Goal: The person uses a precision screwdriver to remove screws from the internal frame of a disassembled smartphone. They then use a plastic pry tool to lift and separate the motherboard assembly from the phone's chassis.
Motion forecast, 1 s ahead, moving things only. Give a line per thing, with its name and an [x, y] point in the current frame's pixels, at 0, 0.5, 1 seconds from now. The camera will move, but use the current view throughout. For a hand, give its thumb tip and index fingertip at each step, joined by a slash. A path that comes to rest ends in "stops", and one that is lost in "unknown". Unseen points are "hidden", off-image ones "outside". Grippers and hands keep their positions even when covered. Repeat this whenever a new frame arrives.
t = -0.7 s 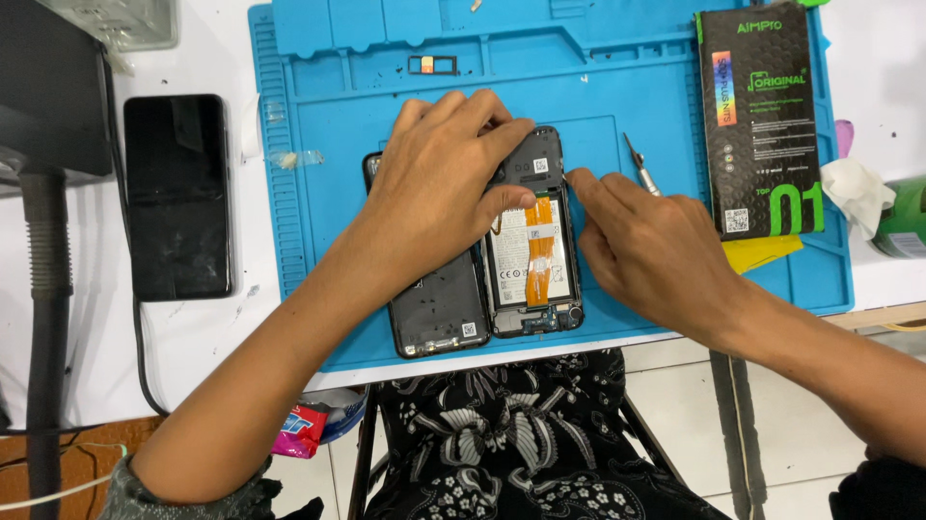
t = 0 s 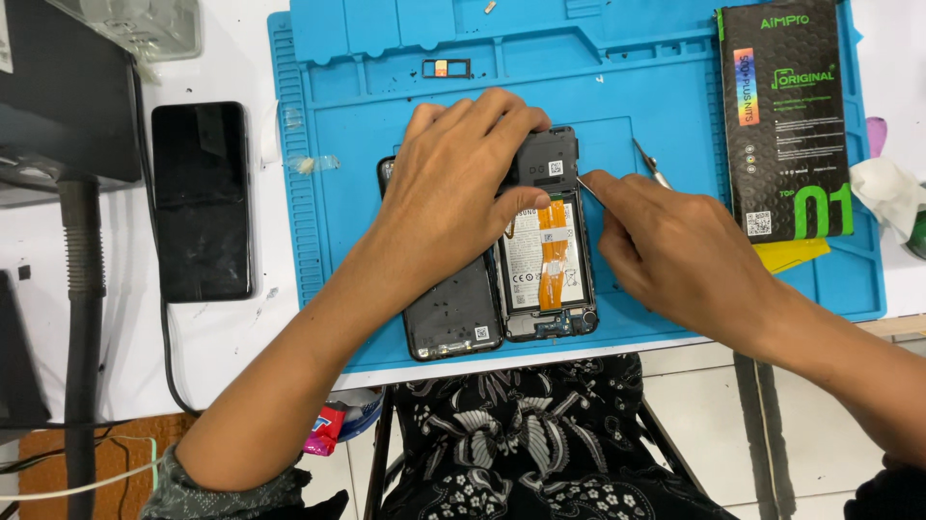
black plastic motherboard cover: [544, 159] [540, 157] [416, 142]
thin dark pry tool: [590, 192] [624, 237] [635, 270]
left hand: [547, 202]/[542, 130] [522, 149]/[543, 129] [391, 118]/[407, 118]
right hand: [616, 227]/[587, 183] [606, 236]/[591, 201] [607, 282]/[588, 233]

